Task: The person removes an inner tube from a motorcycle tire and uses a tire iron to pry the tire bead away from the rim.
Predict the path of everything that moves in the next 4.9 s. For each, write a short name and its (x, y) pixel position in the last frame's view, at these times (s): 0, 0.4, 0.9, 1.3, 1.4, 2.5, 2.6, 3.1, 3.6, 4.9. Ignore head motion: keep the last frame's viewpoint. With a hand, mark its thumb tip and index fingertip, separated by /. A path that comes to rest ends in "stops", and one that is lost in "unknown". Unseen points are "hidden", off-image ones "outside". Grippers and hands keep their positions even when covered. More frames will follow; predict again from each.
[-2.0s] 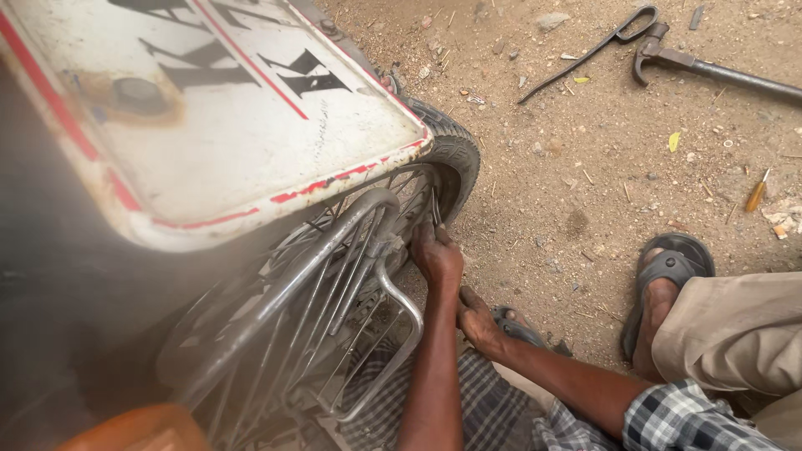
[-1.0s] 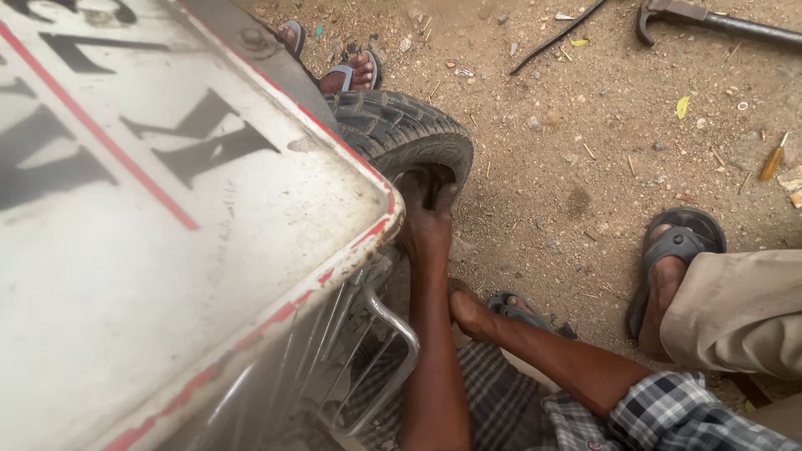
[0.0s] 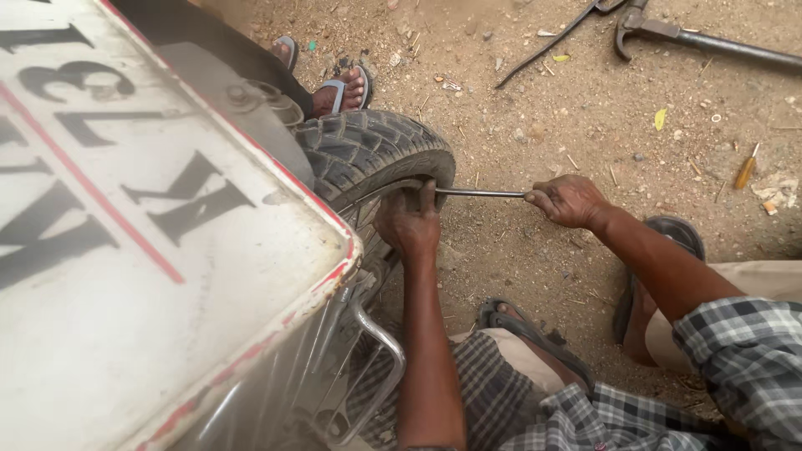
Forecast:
steel tire iron: (491, 194) (505, 174) (503, 159) (481, 234) (495, 220) (531, 320) (548, 324) (547, 352) (411, 383) (636, 231)
motorcycle wheel with black tire: (395, 188) (397, 186) (400, 191) (404, 191) (402, 195) (397, 190) (402, 185) (417, 202) (409, 183) (398, 209)
left hand: (432, 185)/(411, 193) (419, 186)/(414, 187) (416, 190)/(418, 194) (423, 190)/(420, 191) (420, 192)/(417, 190) (395, 210)/(381, 203) (397, 205)/(383, 193) (422, 201)/(414, 194) (430, 181)/(432, 188) (423, 192)/(401, 192)
right hand: (527, 196)/(532, 195) (551, 172)/(561, 174) (555, 132)/(573, 138) (526, 255)/(531, 260) (549, 230)/(552, 233) (651, 426)/(636, 366) (640, 415)/(626, 359) outside/(635, 394) outside/(468, 394) (696, 297)/(700, 266)

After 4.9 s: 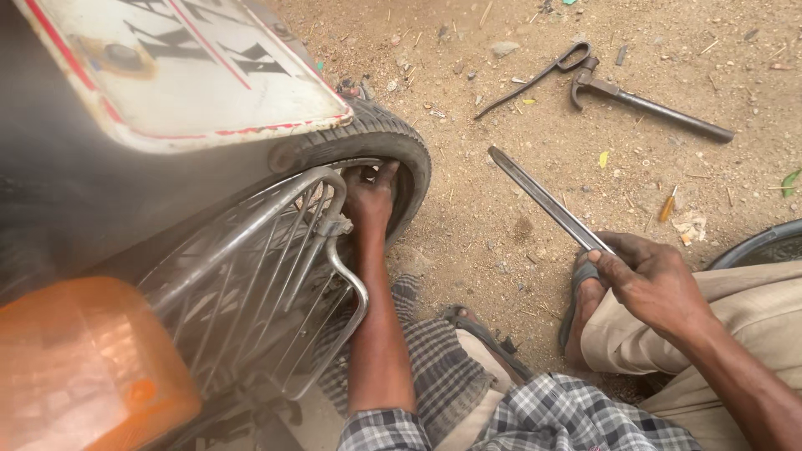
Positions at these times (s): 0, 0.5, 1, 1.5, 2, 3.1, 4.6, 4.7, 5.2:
steel tire iron: (558, 210) (533, 228) (505, 247) (494, 257) (417, 256) (402, 240) (448, 195) (448, 189) (462, 222)
motorcycle wheel with black tire: (373, 182) (368, 180) (378, 168) (375, 176) (377, 173) (383, 176) (388, 162) (384, 169) (387, 157)
left hand: (395, 168)/(377, 169) (392, 197)/(370, 181) (378, 177)/(368, 170) (364, 192)/(369, 190) (400, 205)/(395, 194) (407, 167)/(380, 158) (411, 154)/(383, 158) (408, 157)/(385, 168) (394, 153)/(373, 181)
right hand: (594, 260)/(604, 243) (577, 291)/(573, 290) (553, 292)/(568, 317) (539, 304)/(549, 325) (424, 300)/(427, 290) (404, 256)/(398, 283) (469, 208)/(468, 208) (472, 199)/(472, 203) (466, 249)/(470, 236)

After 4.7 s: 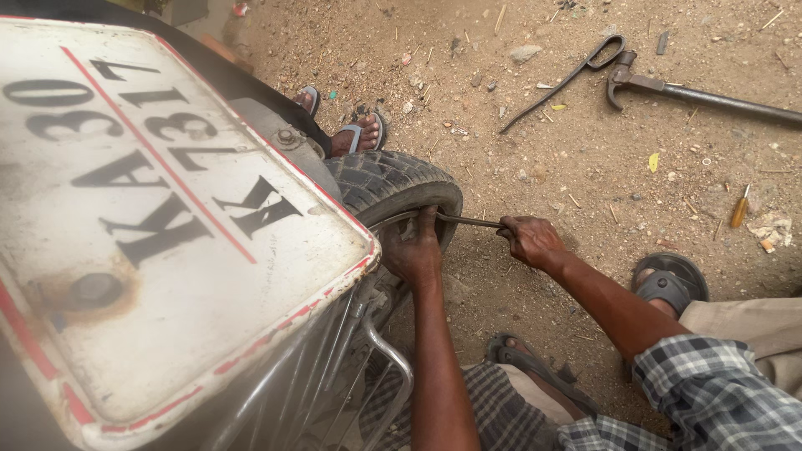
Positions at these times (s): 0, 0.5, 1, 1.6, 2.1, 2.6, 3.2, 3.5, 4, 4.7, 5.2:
steel tire iron: (476, 222) (498, 263) (442, 275) (448, 272) (497, 214) (490, 204) (508, 182) (507, 224) (570, 312) (488, 317) (569, 295)
motorcycle wheel with black tire: (407, 223) (409, 209) (416, 223) (416, 224) (421, 237) (415, 232) (409, 233) (405, 228) (413, 205) (413, 212) (404, 216)
left hand: (433, 209)/(408, 219) (417, 207)/(397, 234) (424, 213)/(375, 208) (423, 211)/(396, 217) (427, 225)/(371, 218) (409, 223)/(368, 220) (392, 243)/(361, 237) (388, 250)/(362, 243) (385, 234)/(367, 227) (415, 213)/(401, 217) (407, 222)/(383, 229)
right hand: (504, 230)/(504, 233) (506, 295)/(508, 275) (448, 300)/(452, 320) (458, 286)/(469, 314) (533, 205)/(562, 205) (528, 205)/(555, 203) (546, 179)/(580, 177) (542, 239)/(555, 251) (607, 361)/(610, 358) (557, 381)/(544, 328) (627, 362)/(625, 328)

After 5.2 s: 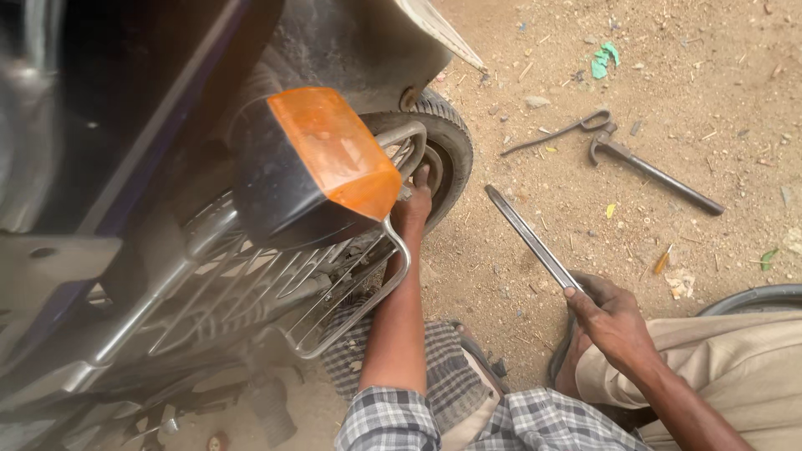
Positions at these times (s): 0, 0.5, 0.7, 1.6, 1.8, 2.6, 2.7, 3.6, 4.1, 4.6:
steel tire iron: (535, 244) (442, 283) (415, 228) (425, 218) (438, 212) (491, 188) (502, 179) (442, 236) (442, 232) (443, 228)
motorcycle wheel with black tire: (426, 163) (413, 177) (414, 188) (419, 183) (423, 170) (410, 174) (416, 170) (437, 160) (435, 171) (430, 170)
left hand: (428, 167)/(404, 170) (431, 242)/(420, 243) (411, 240)/(401, 232) (427, 215)/(420, 212) (443, 198)/(428, 187) (456, 172)/(432, 184) (458, 170)/(432, 186) (448, 148)/(408, 141) (442, 168)/(404, 157) (434, 171)/(416, 173)
right hand: (566, 295)/(567, 281) (462, 319)/(459, 306) (445, 328)/(438, 311) (389, 285)/(376, 295) (394, 278)/(380, 293) (538, 181)/(548, 194) (536, 174)/(551, 186) (445, 266)/(443, 280) (409, 244)/(383, 256) (456, 254)/(457, 283)

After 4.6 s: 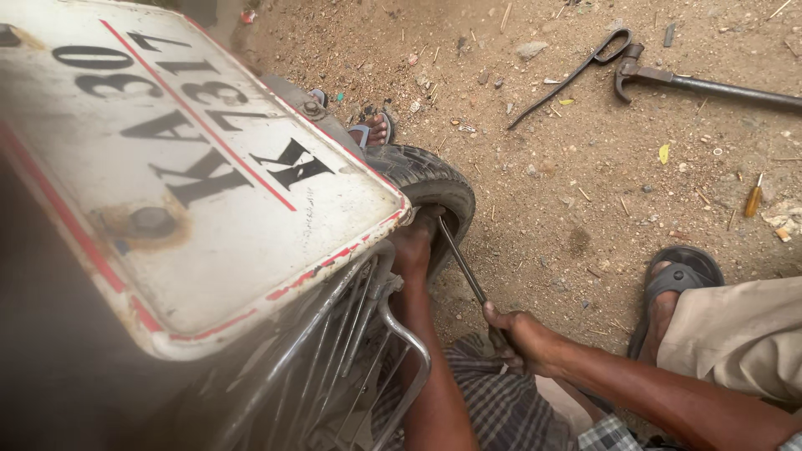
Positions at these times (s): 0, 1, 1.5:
steel tire iron: (467, 273) (502, 198) (511, 239)
motorcycle wheel with black tire: (429, 213) (423, 230) (430, 221)
left hand: (433, 215)/(414, 220) (430, 213)/(383, 217) (436, 191)/(424, 183)
right hand: (494, 300)/(507, 338) (559, 181)/(601, 175) (567, 231)/(587, 238)

